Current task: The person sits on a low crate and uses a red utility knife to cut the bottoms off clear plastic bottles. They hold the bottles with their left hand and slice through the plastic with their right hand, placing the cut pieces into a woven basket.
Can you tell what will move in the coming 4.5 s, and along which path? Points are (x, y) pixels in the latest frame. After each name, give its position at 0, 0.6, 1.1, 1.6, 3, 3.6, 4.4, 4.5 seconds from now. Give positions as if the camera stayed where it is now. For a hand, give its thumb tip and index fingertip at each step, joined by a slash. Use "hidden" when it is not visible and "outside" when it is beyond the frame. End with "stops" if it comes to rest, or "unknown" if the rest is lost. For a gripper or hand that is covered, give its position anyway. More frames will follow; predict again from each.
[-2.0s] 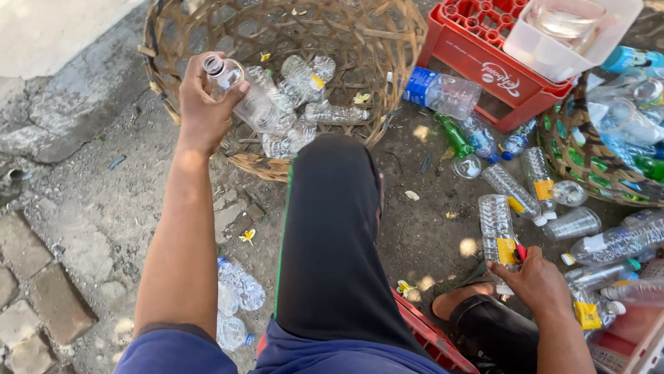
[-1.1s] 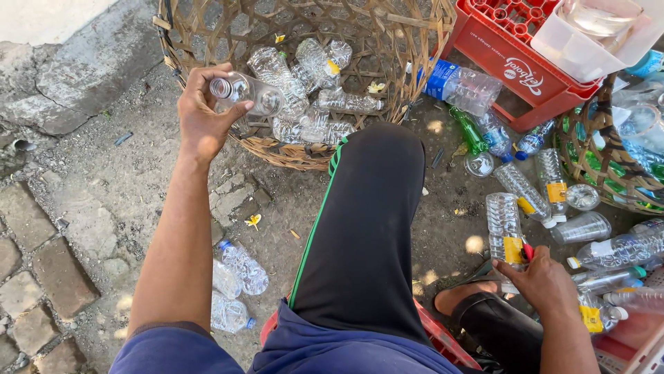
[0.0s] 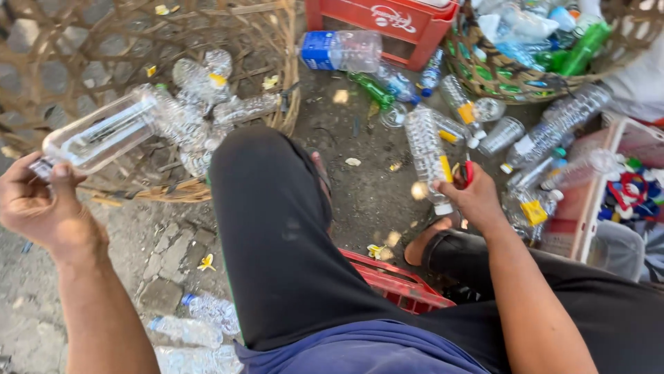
clear uncapped smooth bottle: (102, 133) (111, 143) outside (187, 293) hidden hidden hidden hidden
ribbed clear bottle with yellow label and white cap: (428, 156) (423, 169) (422, 156) (424, 166) (413, 179) (424, 166) (434, 138) (439, 145)
red-handled knife: (468, 171) (464, 180) (460, 170) (462, 175) (482, 174) (497, 166) (523, 157) (519, 161)
left hand: (62, 165)/(37, 158) (75, 159)/(30, 154) outside (162, 315)/(155, 310) (386, 190)/(403, 150) (407, 156)/(420, 157) (420, 165)/(394, 124) (426, 181)/(407, 136)
right hand: (439, 187)/(456, 182) (431, 202)/(456, 186) (431, 187)/(455, 179) (432, 195)/(461, 186) (432, 202)/(463, 178) (447, 183)/(468, 155) (471, 156)/(504, 138) (477, 156)/(491, 138)

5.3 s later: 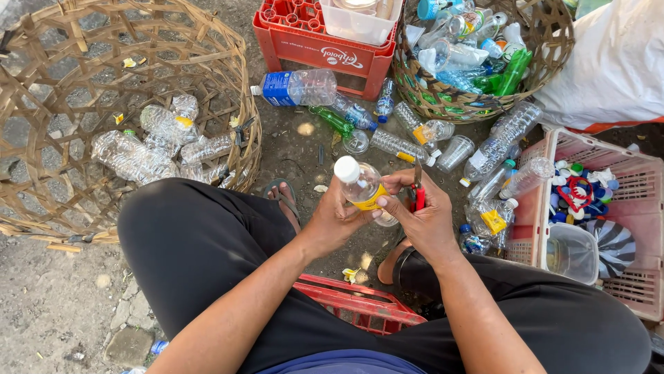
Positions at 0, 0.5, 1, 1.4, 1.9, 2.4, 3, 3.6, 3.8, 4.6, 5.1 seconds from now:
ribbed clear bottle with yellow label and white cap: (366, 192) (364, 191) (363, 192) (364, 191) (365, 195) (364, 195) (373, 209) (375, 209) (376, 211) (371, 201) (372, 202)
red-handled knife: (419, 193) (417, 200) (416, 205) (420, 206) (415, 207) (421, 208) (411, 207) (426, 208) (420, 209) (420, 210) (416, 206)
left hand: (376, 216)/(364, 170) (374, 209)/(363, 169) (377, 214)/(365, 173) (375, 217)/(366, 176) (377, 218)/(366, 176) (376, 219)/(368, 177) (380, 231)/(370, 183) (385, 234)/(372, 178) (385, 236)/(371, 183) (375, 226)/(369, 178) (377, 225)/(369, 179)
right hand: (374, 197)/(384, 180) (379, 199)/(386, 191) (380, 202)/(386, 194) (381, 201)/(389, 194) (380, 204)/(386, 197) (382, 203)/(389, 197) (390, 196)/(391, 196) (392, 195)/(395, 193) (392, 197)/(392, 197) (389, 203)/(399, 189) (390, 195)/(392, 199)

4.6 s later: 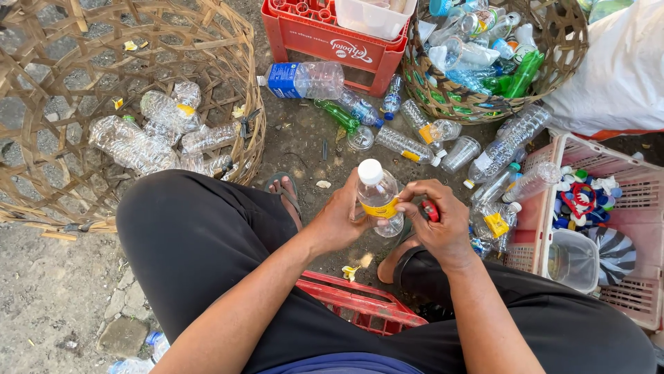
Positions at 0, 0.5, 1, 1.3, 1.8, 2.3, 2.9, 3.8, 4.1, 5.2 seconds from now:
ribbed clear bottle with yellow label and white cap: (380, 199) (381, 200) (379, 193) (376, 188) (378, 199) (381, 213) stops
red-handled knife: (430, 210) (426, 206) (424, 216) (445, 219) (450, 213) (438, 223) (436, 223) (435, 217) (437, 219) (440, 223)
left hand: (383, 224)/(379, 175) (385, 224)/(378, 177) (385, 211)/(375, 173) (386, 210)/(361, 174) (388, 208)/(378, 197) (388, 229)/(382, 203) (392, 219)/(384, 203) (388, 215)/(387, 207) (389, 216)/(385, 205) (387, 210)/(380, 198)
right hand: (398, 202)/(409, 188) (400, 194)/(402, 197) (399, 196)/(402, 201) (397, 209)/(422, 192) (406, 208)/(412, 189) (393, 218)/(400, 213) (396, 219)/(401, 216) (397, 211)/(400, 217) (404, 209)/(405, 217) (400, 215)/(402, 206)

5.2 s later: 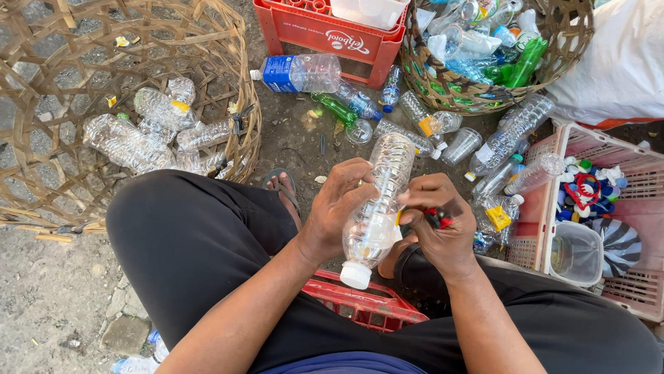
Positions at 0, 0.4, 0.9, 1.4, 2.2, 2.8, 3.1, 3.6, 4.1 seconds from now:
red-handled knife: (439, 218) (432, 221) (431, 219) (432, 225) (425, 228) (421, 232) (417, 230) (422, 233) (424, 233)
left hand: (386, 205)/(378, 193) (384, 209)/(379, 196) (385, 212)/(380, 197) (380, 206)/(375, 192) (380, 210)/(378, 196) (377, 210)/(372, 195) (378, 214)/(376, 198) stops
right hand: (399, 210)/(401, 201) (398, 206)/(395, 212) (395, 212)/(396, 216) (391, 220)/(398, 212) (391, 218)/(395, 222) (385, 222)/(387, 222) (381, 226)/(386, 228) stops

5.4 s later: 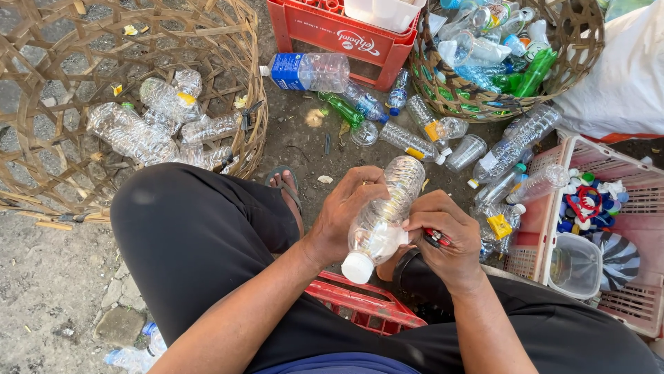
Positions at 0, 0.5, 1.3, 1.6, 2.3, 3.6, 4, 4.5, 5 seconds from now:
red-handled knife: (437, 238) (432, 239) (433, 239) (446, 236) (436, 246) (442, 251) (440, 252) (433, 247) (432, 244)
right hand: (398, 230)/(403, 222) (396, 231)/(400, 230) (395, 231)/(399, 233) (400, 236)/(417, 220) (394, 227)/(403, 232) (398, 229)/(403, 235) (400, 230)/(403, 236) (393, 232)/(398, 231) (393, 232)/(400, 225)

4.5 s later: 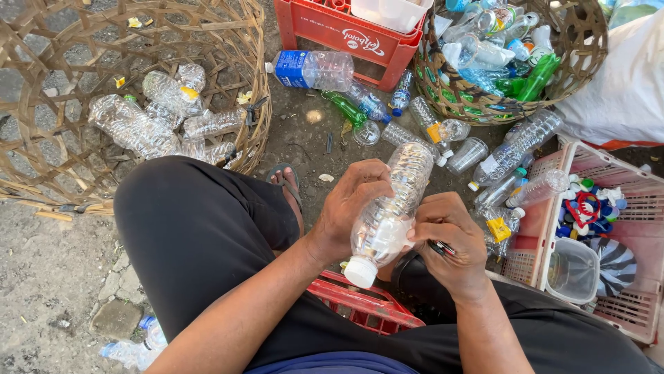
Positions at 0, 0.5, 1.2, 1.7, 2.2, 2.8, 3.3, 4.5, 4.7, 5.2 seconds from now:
red-handled knife: (442, 247) (441, 244) (443, 237) (444, 246) (444, 246) (436, 247) (430, 247) (437, 243) (443, 235) (446, 225)
left hand: (401, 213)/(396, 194) (398, 214)/(393, 192) (398, 213)/(392, 191) (400, 213)/(397, 195) (402, 213)/(395, 192) (398, 213)/(387, 189) (395, 216)/(384, 192) (400, 224)/(389, 194) (406, 234)/(397, 185) (408, 226)/(396, 180)
right hand: (401, 231)/(407, 230) (401, 231)/(409, 224) (404, 232)/(414, 219) (402, 228)/(406, 234) (404, 228)/(410, 235) (397, 224)/(400, 224) (390, 226)/(396, 227) (400, 229)/(401, 235) (405, 222)/(407, 230) (417, 205)/(420, 212)

